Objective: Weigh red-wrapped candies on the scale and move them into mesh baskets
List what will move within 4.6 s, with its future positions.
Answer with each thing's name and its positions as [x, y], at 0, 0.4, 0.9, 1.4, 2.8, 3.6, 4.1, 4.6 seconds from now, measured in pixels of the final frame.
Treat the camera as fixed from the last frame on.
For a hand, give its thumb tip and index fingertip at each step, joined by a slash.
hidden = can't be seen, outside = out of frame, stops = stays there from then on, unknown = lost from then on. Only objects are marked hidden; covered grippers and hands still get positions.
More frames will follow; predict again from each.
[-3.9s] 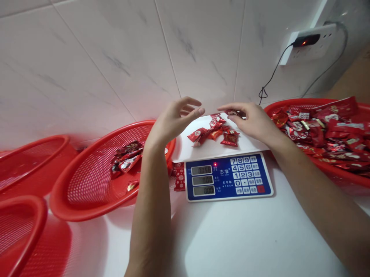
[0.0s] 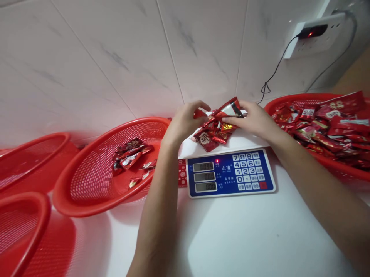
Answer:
bunch of red-wrapped candies: [211, 138] [211, 138] [211, 138] [211, 138] [211, 138] [218, 129] [223, 125] [224, 129]
handful of red candy packets with a white-striped one: [224, 118] [224, 117] [227, 113] [229, 110] [311, 91] hidden hidden hidden
left hand: [203, 120]/[211, 113] [207, 117]/[212, 109] [219, 117]/[221, 112] [220, 114]/[224, 108] [221, 130]/[215, 102] [233, 145]/[217, 107] unknown
right hand: [220, 119]/[222, 113] [219, 118]/[222, 111] [216, 121]/[218, 114] [218, 119]/[221, 112] [264, 110]/[271, 92] [218, 116]/[215, 109] [222, 105]/[227, 101] [221, 108]/[212, 120]

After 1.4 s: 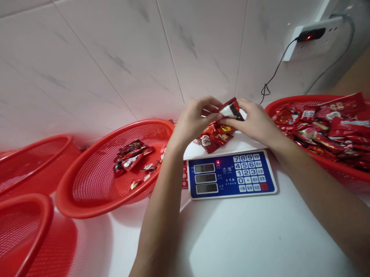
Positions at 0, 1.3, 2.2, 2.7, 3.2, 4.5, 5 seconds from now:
red mesh basket: [21, 235] [21, 235] [21, 235] [21, 235] [21, 235] [21, 235] [76, 185]
bunch of red-wrapped candies: [213, 138] [213, 138] [219, 131] [224, 127] [225, 131] [215, 134] [216, 133]
handful of red candy packets with a white-striped one: [230, 112] [310, 93] hidden hidden hidden hidden hidden
left hand: [221, 116]/[224, 110] [222, 132]/[216, 104] [234, 147]/[218, 109] unknown
right hand: [218, 121]/[221, 114] [264, 112]/[271, 94] [219, 118]/[216, 111] [222, 107]/[227, 103] [221, 110]/[213, 122] [211, 158]/[203, 127] [209, 155]/[204, 126]

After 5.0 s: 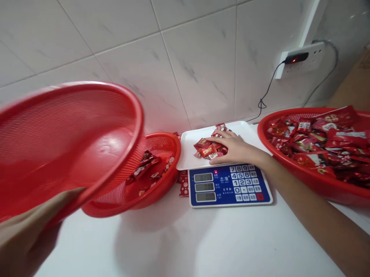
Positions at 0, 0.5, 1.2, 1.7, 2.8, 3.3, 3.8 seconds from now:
red mesh basket: [98, 189] [117, 171] stops
bunch of red-wrapped candies: [212, 146] [212, 146] [223, 143] [220, 143] [176, 108] [148, 151] [122, 193]
few small red candy packets: hidden hidden hidden hidden [224, 147] [211, 149] [202, 157]
right hand: [208, 165]/[203, 139] [229, 161]/[229, 130] [230, 158]/[214, 128] [219, 153]/[208, 138] [230, 155]/[223, 126] [199, 149]/[201, 133] [197, 162]/[199, 153]

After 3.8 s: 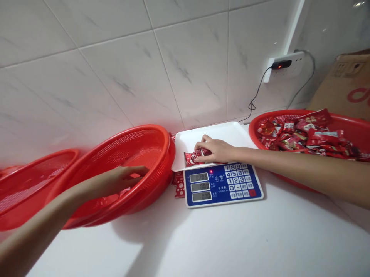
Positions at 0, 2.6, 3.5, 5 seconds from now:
left hand: [137, 168]/[150, 173] [216, 114]/[218, 108] [196, 133]/[198, 130] [200, 128]/[200, 129]

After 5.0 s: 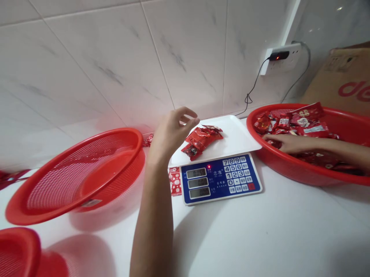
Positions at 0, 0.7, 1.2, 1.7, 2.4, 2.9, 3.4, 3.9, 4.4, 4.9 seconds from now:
bunch of red-wrapped candies: [201, 140] [201, 140] [201, 140] [201, 140] [201, 140] [201, 140] [201, 140] [201, 140] [201, 140] [215, 139]
handful of red and pink candy packets: hidden [221, 121] [233, 109] [243, 102] [218, 138] [218, 138] [218, 138] [218, 138] [218, 138] hidden
left hand: [197, 120]/[198, 121] [200, 117]/[199, 121] [198, 117]/[197, 119] [197, 115]/[197, 117] [199, 117]/[197, 120] [199, 115]/[197, 116] [201, 115]/[198, 118] [199, 116]/[198, 117] [217, 133]/[188, 96] unknown

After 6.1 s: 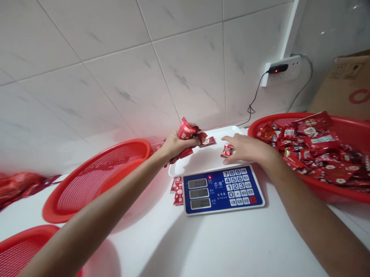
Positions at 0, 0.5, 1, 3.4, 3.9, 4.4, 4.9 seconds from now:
red mesh basket: [98, 179] [107, 188] [113, 194] stops
bunch of red-wrapped candies: [185, 138] [160, 169] [136, 199] stops
few small red candy packets: [228, 151] [207, 146] [207, 146] hidden hidden hidden hidden
handful of red-wrapped candies: hidden hidden hidden hidden [296, 144] [283, 126] [221, 128]
right hand: [222, 162]/[219, 140] [210, 154]/[200, 147] [202, 145]/[198, 148] [239, 124]/[234, 114] [289, 151]/[292, 127] [276, 132]/[272, 121] [204, 139]/[204, 122]

